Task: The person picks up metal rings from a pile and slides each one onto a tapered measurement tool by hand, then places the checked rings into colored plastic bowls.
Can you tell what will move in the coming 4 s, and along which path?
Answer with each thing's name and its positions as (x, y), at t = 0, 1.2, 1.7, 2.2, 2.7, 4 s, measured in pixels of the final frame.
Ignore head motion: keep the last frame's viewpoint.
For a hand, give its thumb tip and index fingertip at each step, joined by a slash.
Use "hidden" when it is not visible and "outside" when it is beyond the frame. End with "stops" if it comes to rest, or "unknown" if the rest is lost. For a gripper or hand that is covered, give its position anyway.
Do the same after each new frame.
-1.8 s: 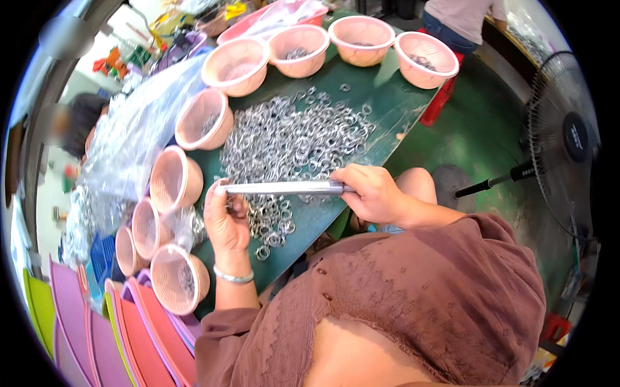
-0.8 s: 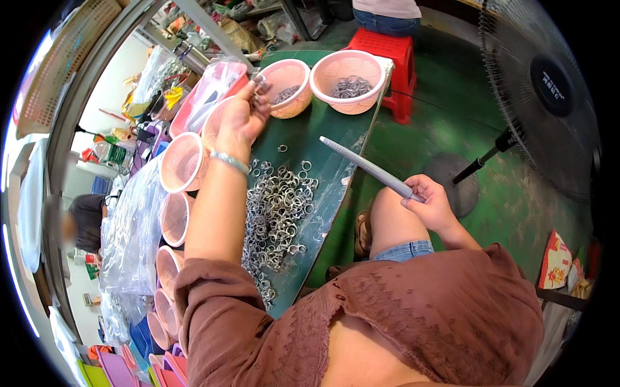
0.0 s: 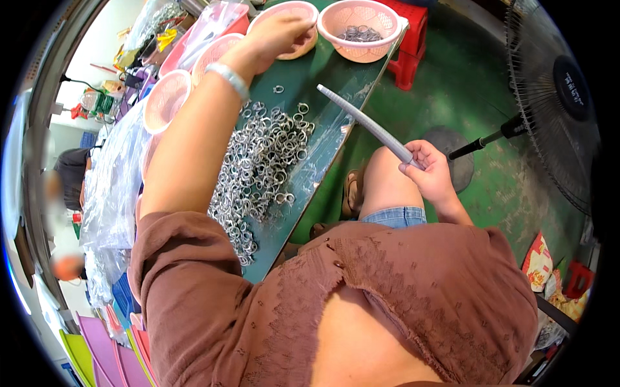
tapered silver ring sizing stick: (373, 126) (321, 145) (295, 164) (276, 171) (277, 175) (268, 188)
silver metal ring: hidden hidden (217, 155) (207, 168) (212, 173) (206, 181)
left hand: (310, 23)/(313, 26) (261, 156)/(265, 146) (205, 158)/(217, 155) (199, 171)/(211, 158) (203, 175)/(212, 157) (202, 181)/(197, 165)
right hand: (403, 166)/(402, 153) (362, 180)/(359, 163) (342, 191)/(338, 173) (327, 192)/(322, 177) (323, 196)/(316, 179) (320, 198)/(309, 184)

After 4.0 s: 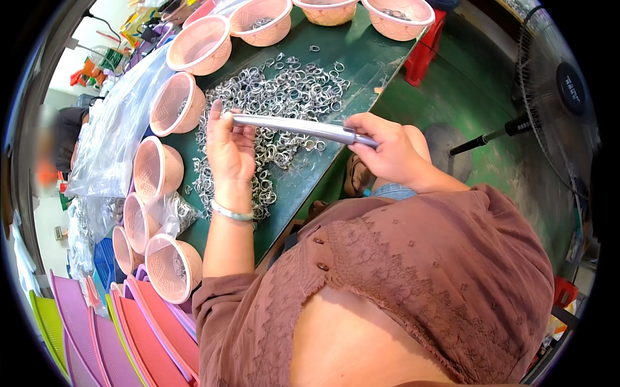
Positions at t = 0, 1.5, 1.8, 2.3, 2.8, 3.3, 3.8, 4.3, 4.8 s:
tapered silver ring sizing stick: (305, 127) (335, 105) (333, 109) (308, 109) (288, 114) (295, 111) (354, 86) (413, 76) (412, 82)
silver metal ring: hidden (256, 89) (259, 90) (297, 107) (292, 114) (301, 111) (287, 48) hidden hidden
left hand: (230, 115)/(224, 102) (243, 86)/(260, 85) (247, 86)/(264, 84) (293, 109)/(301, 97) (298, 124)/(298, 102) (305, 124)/(302, 98) (293, 45)/(300, 45) outside outside
right hand: (357, 145)/(350, 126) (377, 137)/(373, 118) (376, 138)/(373, 120) (369, 133)/(364, 116) (359, 131)/(354, 117) (364, 132)/(361, 116) (397, 124)/(399, 107) (433, 126)/(436, 110) (433, 130)/(434, 116)

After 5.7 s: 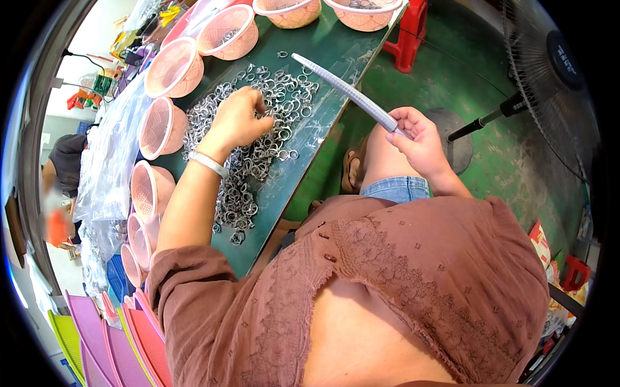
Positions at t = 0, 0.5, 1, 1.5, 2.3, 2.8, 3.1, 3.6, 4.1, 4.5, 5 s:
tapered silver ring sizing stick: (353, 93) (349, 98) (343, 99) (324, 110) (274, 117) (268, 122) (268, 135) (273, 126) (264, 133) (263, 135) (282, 131)
silver metal ring: hidden hidden hidden (254, 90) (296, 118) (289, 123) (283, 135) (286, 126) (276, 133) (276, 134) (199, 136)
left hand: (268, 117)/(264, 108) (293, 107)/(288, 103) (278, 88)/(278, 85) (251, 92)/(254, 82) (297, 126)/(290, 87) (293, 131)/(287, 98) (287, 139)/(286, 124) (284, 126)/(285, 118) (270, 131)/(275, 126) (274, 136)/(275, 126) (197, 138)/(206, 129)
right hand: (389, 136)/(388, 118) (384, 139)/(383, 120) (381, 141)/(378, 121) (371, 146)/(366, 127) (346, 137)/(337, 119) (340, 136)/(331, 122) (335, 149)/(326, 136) (338, 149)/(328, 129) (327, 154)/(318, 134) (325, 153)/(316, 135) (347, 145)/(336, 127)

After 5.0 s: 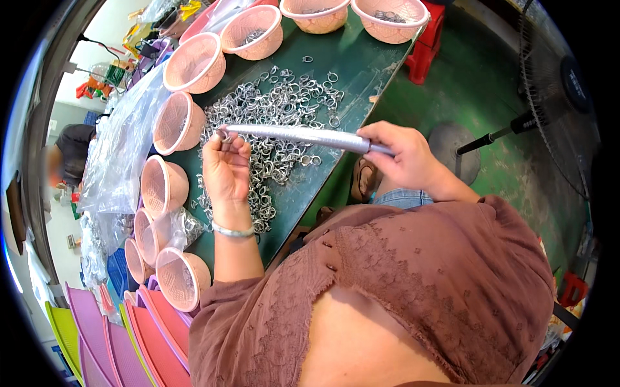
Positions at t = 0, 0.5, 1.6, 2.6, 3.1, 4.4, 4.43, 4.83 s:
tapered silver ring sizing stick: (309, 135) (352, 96) (307, 116) (288, 135) (292, 133) (340, 114) (341, 113) (358, 108)
silver metal ring: hidden hidden (301, 114) (290, 135) (284, 130) (230, 109) (230, 108) (253, 62)
left hand: (220, 136)/(229, 126) (317, 108)/(311, 100) (293, 119)/(301, 104) (289, 143)/(294, 120) (279, 136)/(286, 120) (216, 114)/(237, 100) (217, 113)/(238, 99) (242, 60)/(250, 61)
right hand: (372, 155)/(363, 136) (392, 135)/(388, 118) (368, 143)/(363, 126) (361, 148)/(355, 134) (354, 156)/(347, 138) (385, 147)/(381, 130) (386, 147)/(382, 129) (397, 144)/(395, 127)

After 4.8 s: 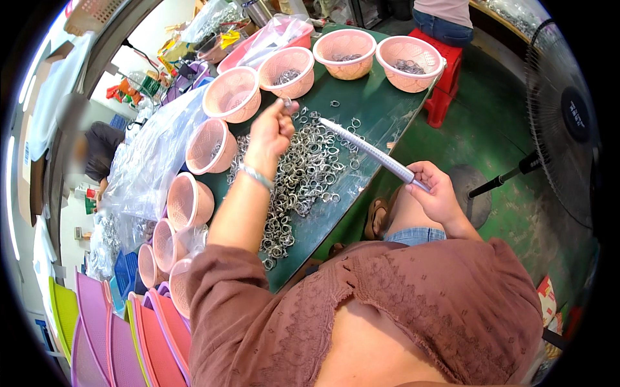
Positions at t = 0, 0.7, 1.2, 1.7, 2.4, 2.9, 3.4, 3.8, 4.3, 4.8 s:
tapered silver ring sizing stick: (377, 153) (382, 162) (390, 150) (371, 153) (371, 157) (345, 168) (339, 172) (327, 174) (298, 183) (303, 189)
silver metal ring: hidden hidden hidden hidden hidden (278, 148) (276, 153) (294, 163) (311, 185) (277, 184)
left hand: (278, 99)/(284, 101) (370, 21)/(371, 33) (307, 110)/(308, 108) (293, 192)/(288, 183) (299, 145)/(299, 134) (272, 148)/(278, 137) (269, 155)/(274, 144) (290, 168)/(282, 144) (311, 194)/(298, 151) (273, 184)/(264, 163)
right hand: (409, 187)/(407, 172) (409, 192)/(409, 180) (416, 187)/(415, 173) (402, 187)/(400, 173) (401, 190)/(399, 175) (382, 197)/(378, 180) (379, 198)/(377, 182) (375, 198)/(370, 183) (360, 192)/(352, 183) (359, 202)/(352, 190)

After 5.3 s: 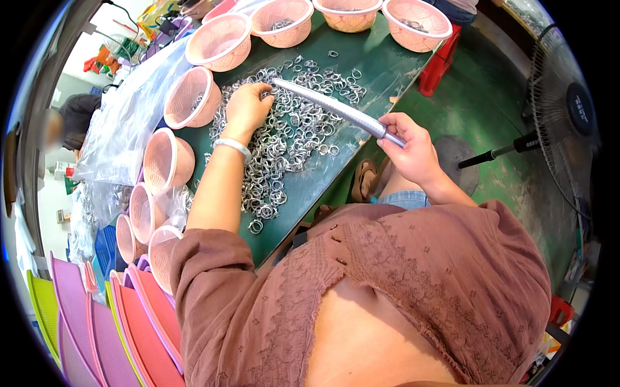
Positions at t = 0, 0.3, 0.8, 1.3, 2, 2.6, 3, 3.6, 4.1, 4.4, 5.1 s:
tapered silver ring sizing stick: (341, 108) (341, 110) (342, 112) (336, 120) (339, 120) (340, 120) (343, 115) (349, 114) (354, 107) (357, 102) (369, 103)
silver metal ring: hidden (271, 95) (263, 98) (266, 99) (270, 101) (252, 99) (245, 102) (238, 96) (197, 74) (193, 62) (176, 34)
left hand: (269, 98)/(267, 89) (268, 96)/(266, 97) (257, 95)/(262, 98) (257, 95)/(267, 95) (264, 99)/(283, 92) (243, 104)/(265, 90) (230, 106)/(257, 96) (230, 97)/(247, 93) (189, 81)/(209, 63) (181, 69)/(203, 53) (172, 28)/(178, 33)

